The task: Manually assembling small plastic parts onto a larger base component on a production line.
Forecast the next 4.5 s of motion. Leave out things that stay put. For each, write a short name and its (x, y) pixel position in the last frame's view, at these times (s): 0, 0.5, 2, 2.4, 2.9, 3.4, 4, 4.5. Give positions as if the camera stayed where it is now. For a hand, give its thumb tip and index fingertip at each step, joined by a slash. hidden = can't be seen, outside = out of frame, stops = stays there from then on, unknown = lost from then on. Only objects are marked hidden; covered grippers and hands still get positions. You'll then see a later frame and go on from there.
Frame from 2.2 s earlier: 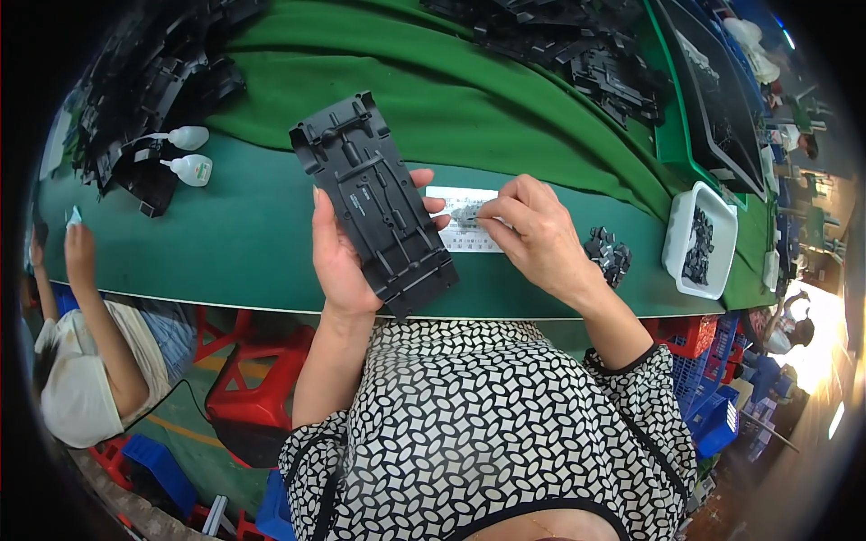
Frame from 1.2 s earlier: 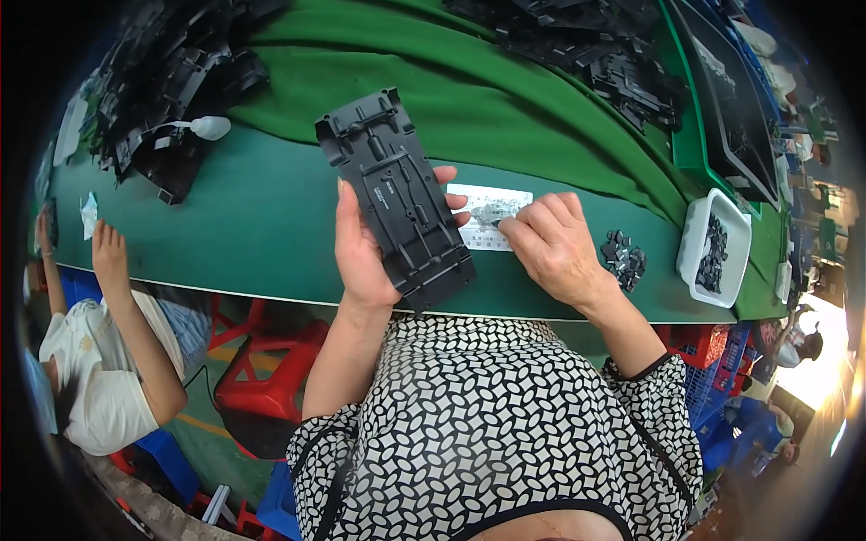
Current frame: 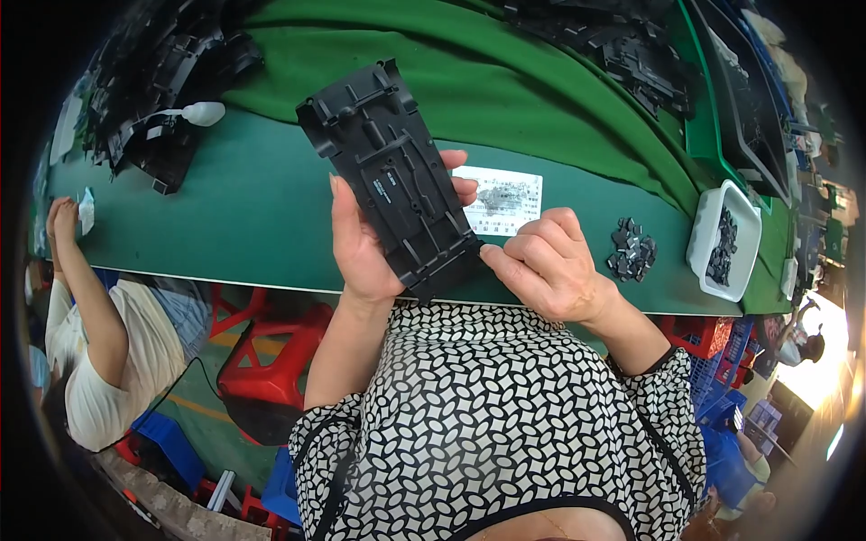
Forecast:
black plastic toy car chassis: (390, 180) (384, 180) (390, 229) (367, 214) (372, 201) (377, 195) (377, 188) (377, 184)
small black plastic tab: hidden hidden hidden hidden hidden (616, 239) (579, 222) (518, 199)
left hand: (316, 179)/(430, 141) (316, 181)/(422, 138) (280, 312)/(455, 210) (274, 258)/(360, 156) (289, 229)/(369, 149) (298, 220)/(374, 146) (297, 212)/(381, 142) (304, 205)/(396, 139)
right hand: (510, 272)/(496, 253) (503, 275)/(490, 255) (491, 278)/(479, 295) (538, 274)/(531, 271) (616, 244)/(624, 236) (621, 249)/(625, 245) (584, 233)/(584, 221) (535, 209)/(536, 199)

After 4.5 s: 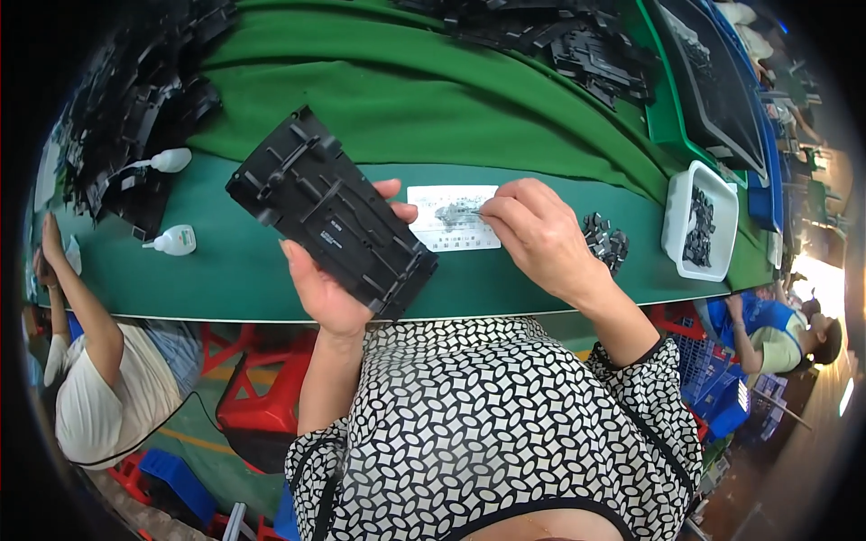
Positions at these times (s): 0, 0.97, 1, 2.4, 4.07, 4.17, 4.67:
black plastic toy car chassis: (333, 216) (334, 215) (334, 216) (345, 216) (334, 203) (307, 207) (330, 200)
small black plastic tab: (476, 212) (472, 213) (472, 212) (482, 242) (403, 307) (381, 309) (400, 298)
left hand: (268, 245)/(347, 170) (269, 245)/(356, 170) (269, 244)/(356, 170) (292, 218)/(378, 169) (297, 219)/(363, 158) (278, 255)/(327, 155) (326, 267)/(358, 169)
right hand: (495, 220)/(493, 210) (489, 219)/(490, 210) (490, 218)/(491, 210) (497, 247)/(488, 236) (440, 310)/(430, 301) (447, 293)/(445, 279) (416, 297)/(420, 310)

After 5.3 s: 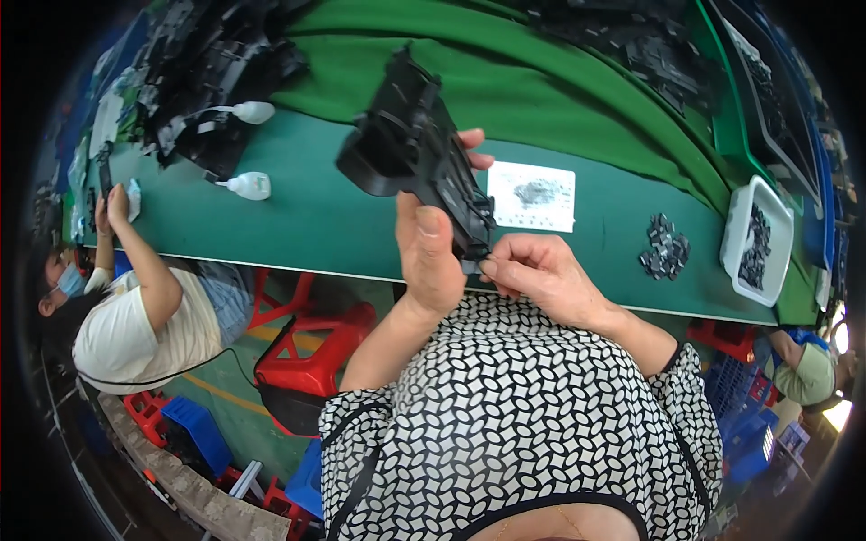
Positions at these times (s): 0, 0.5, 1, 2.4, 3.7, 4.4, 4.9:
black plastic toy car chassis: (424, 156) outside hidden hidden hidden hidden hidden
black plastic toy car chassis: hidden hidden hidden outside (565, 253) (610, 140) (562, 155)
left hand: (420, 215)/(449, 132) (267, 35)/(197, 11) (178, 11)/(167, 12) outside (507, 253)/(580, 173) (535, 108)/(552, 98) (528, 72)/(583, 96)
right hand: (489, 268)/(488, 283) (593, 271)/(595, 273) (568, 271)/(575, 271) (550, 253)/(559, 260) (616, 264)/(586, 231) (643, 238)/(635, 188) (578, 255)/(574, 195)

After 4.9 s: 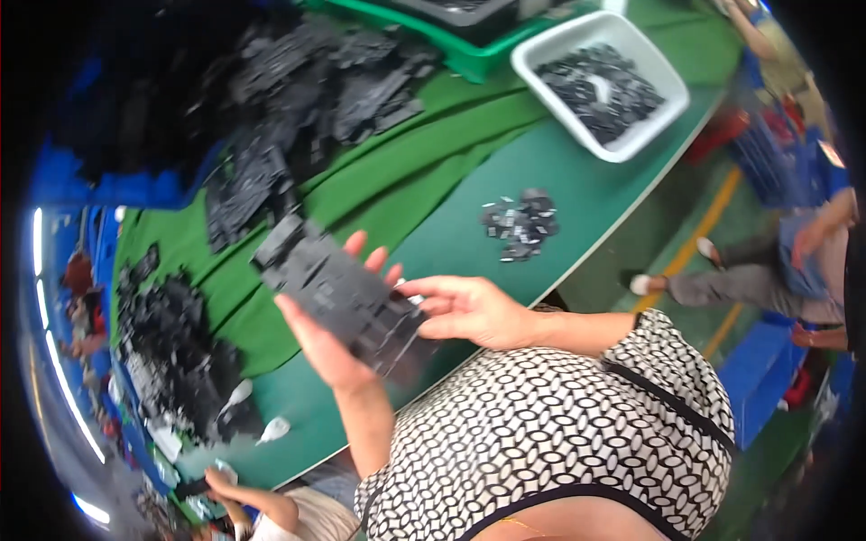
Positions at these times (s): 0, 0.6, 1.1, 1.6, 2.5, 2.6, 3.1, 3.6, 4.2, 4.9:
black plastic toy car chassis: (345, 298) (319, 349) (319, 355) (327, 361) (340, 362) (338, 364) (335, 361) (335, 363) (333, 360) hidden
small black plastic tab: hidden hidden (516, 199) (498, 212) (474, 239) (461, 255) (436, 258) (422, 267) (388, 310) (385, 314)
left hand: (273, 300)/(325, 240) (268, 357)/(292, 309) (270, 364)/(295, 314) (282, 372)/(301, 325) (298, 375)/(311, 330) stops
right hand: (425, 332)/(398, 288) (530, 251)/(518, 235) (526, 206)/(523, 199) (509, 213)/(493, 201) (478, 233)/(468, 232) (467, 246)/(456, 244) (440, 259)/(425, 259) (427, 268)/(420, 262) (403, 303)/(393, 301) (405, 310)/(402, 303)

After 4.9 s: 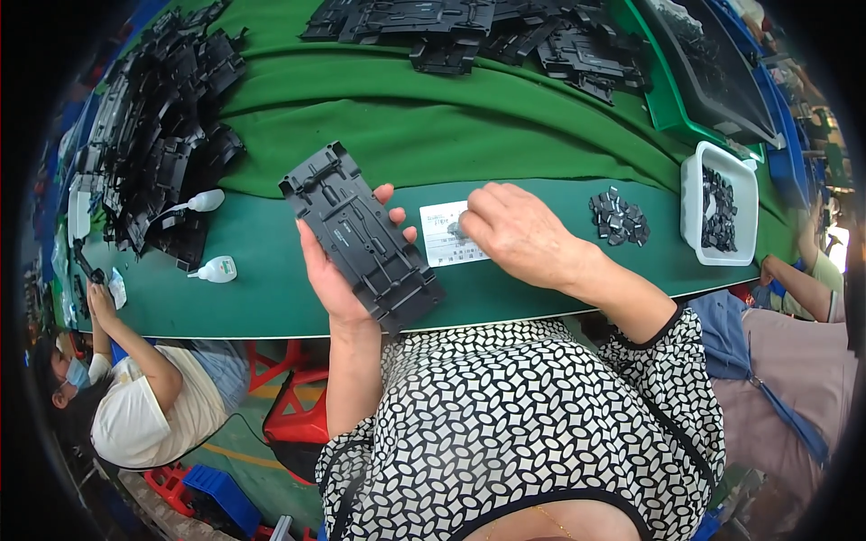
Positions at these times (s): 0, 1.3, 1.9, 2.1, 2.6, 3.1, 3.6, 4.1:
black plastic toy car chassis: hidden (361, 237) (355, 235) (359, 230) (375, 216) (374, 214) (376, 213) (374, 232)
small black plastic tab: (457, 227) (456, 227) (499, 211) (499, 215) (488, 261) (483, 261) (480, 261) (492, 263)
right hand: (482, 237)/(485, 229) (483, 238)/(479, 230) (511, 207)/(507, 211) (510, 210)/(507, 217) (512, 275)/(505, 262) (509, 281)/(499, 263) (507, 284)/(496, 266) (505, 270)/(507, 253)

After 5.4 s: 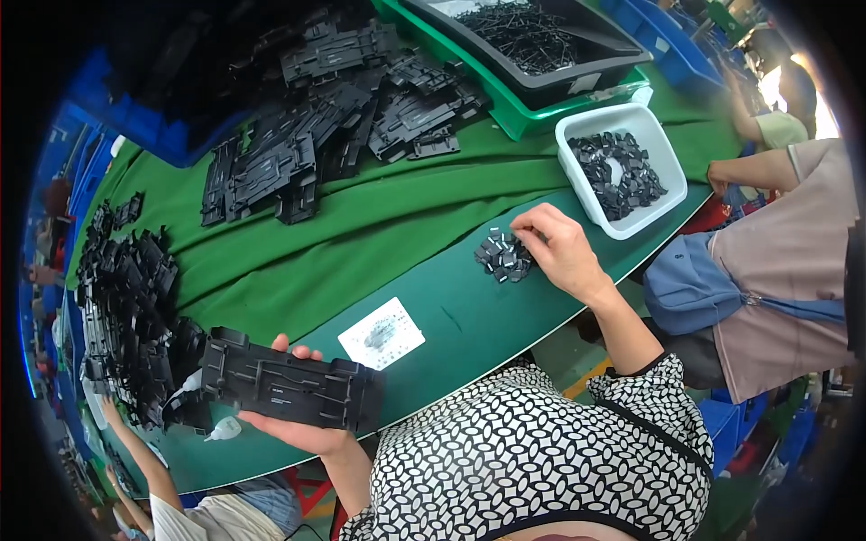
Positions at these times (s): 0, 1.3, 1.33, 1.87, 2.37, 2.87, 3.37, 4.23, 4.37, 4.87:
black plastic toy car chassis: (290, 383) (302, 384) (302, 385) (301, 385) (300, 384) (300, 385) (300, 386) (296, 377) (293, 368) (298, 353)
small black plastic tab: (514, 233) (374, 333) (375, 334) (384, 334) (380, 332) (382, 324) (393, 323) (391, 319) (386, 322) (378, 407)
left hand: (238, 413)/(270, 338) (258, 407)/(270, 354) (257, 408)/(270, 353) unknown
right hand: (521, 234)/(519, 228) (394, 331)/(383, 330) (396, 332)/(384, 331) (406, 337)/(396, 334) (403, 330)/(389, 331) (390, 318)/(390, 317) (403, 321)/(401, 316) (404, 315)/(398, 310) (409, 320)/(397, 317) (411, 404)/(386, 403)

